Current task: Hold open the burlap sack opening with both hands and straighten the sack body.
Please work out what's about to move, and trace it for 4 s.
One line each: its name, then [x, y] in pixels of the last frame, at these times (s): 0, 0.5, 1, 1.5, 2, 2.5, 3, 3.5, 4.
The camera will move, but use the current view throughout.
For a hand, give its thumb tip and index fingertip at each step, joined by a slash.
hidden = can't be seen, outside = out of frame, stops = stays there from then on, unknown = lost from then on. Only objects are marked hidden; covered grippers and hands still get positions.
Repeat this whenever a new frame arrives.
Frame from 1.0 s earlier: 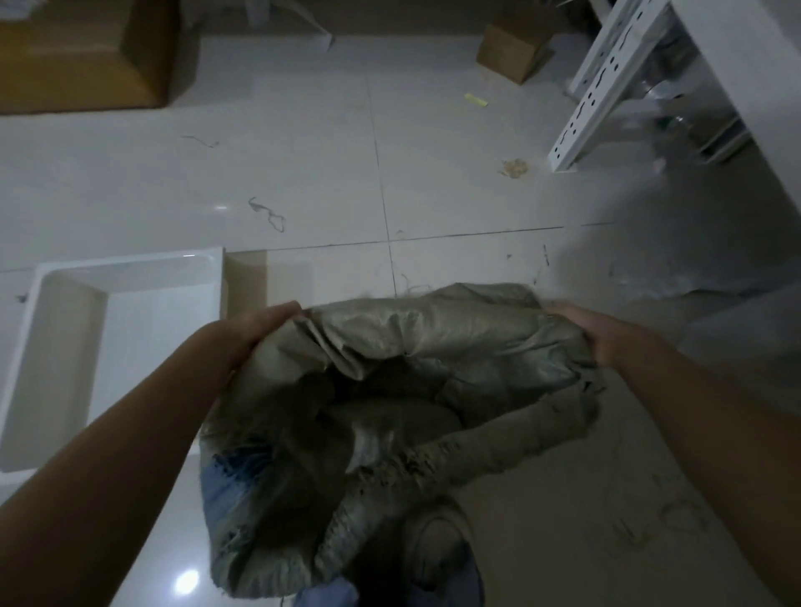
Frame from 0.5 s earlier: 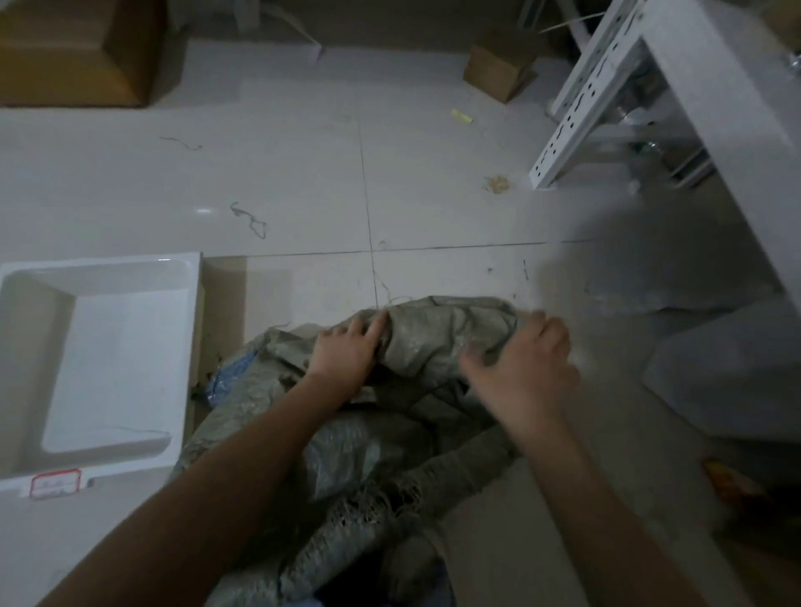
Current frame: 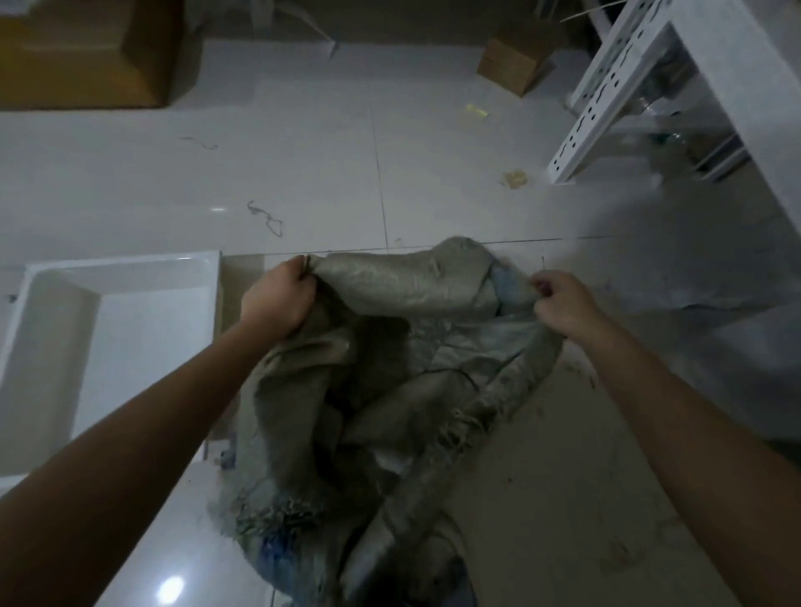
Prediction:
gray-green woven sack: [382, 407] [366, 419] [352, 394] [386, 377] [378, 385] [379, 391] [384, 406] [382, 395] [369, 388]
left hand: [308, 269]/[310, 266] [432, 334]/[441, 234] [383, 264]/[344, 214] [337, 310]/[325, 250] [335, 355]/[385, 287] [302, 251]/[284, 253] [302, 296]/[297, 268] [300, 322]/[346, 297] [352, 365]/[356, 331]
right hand: [544, 307]/[522, 293] [437, 262]/[426, 271] [419, 335]/[456, 299] [486, 282]/[480, 304] [417, 404]/[453, 316] [475, 325]/[472, 326] [447, 344]/[447, 321] [464, 493]/[451, 446] [423, 413]/[392, 338]

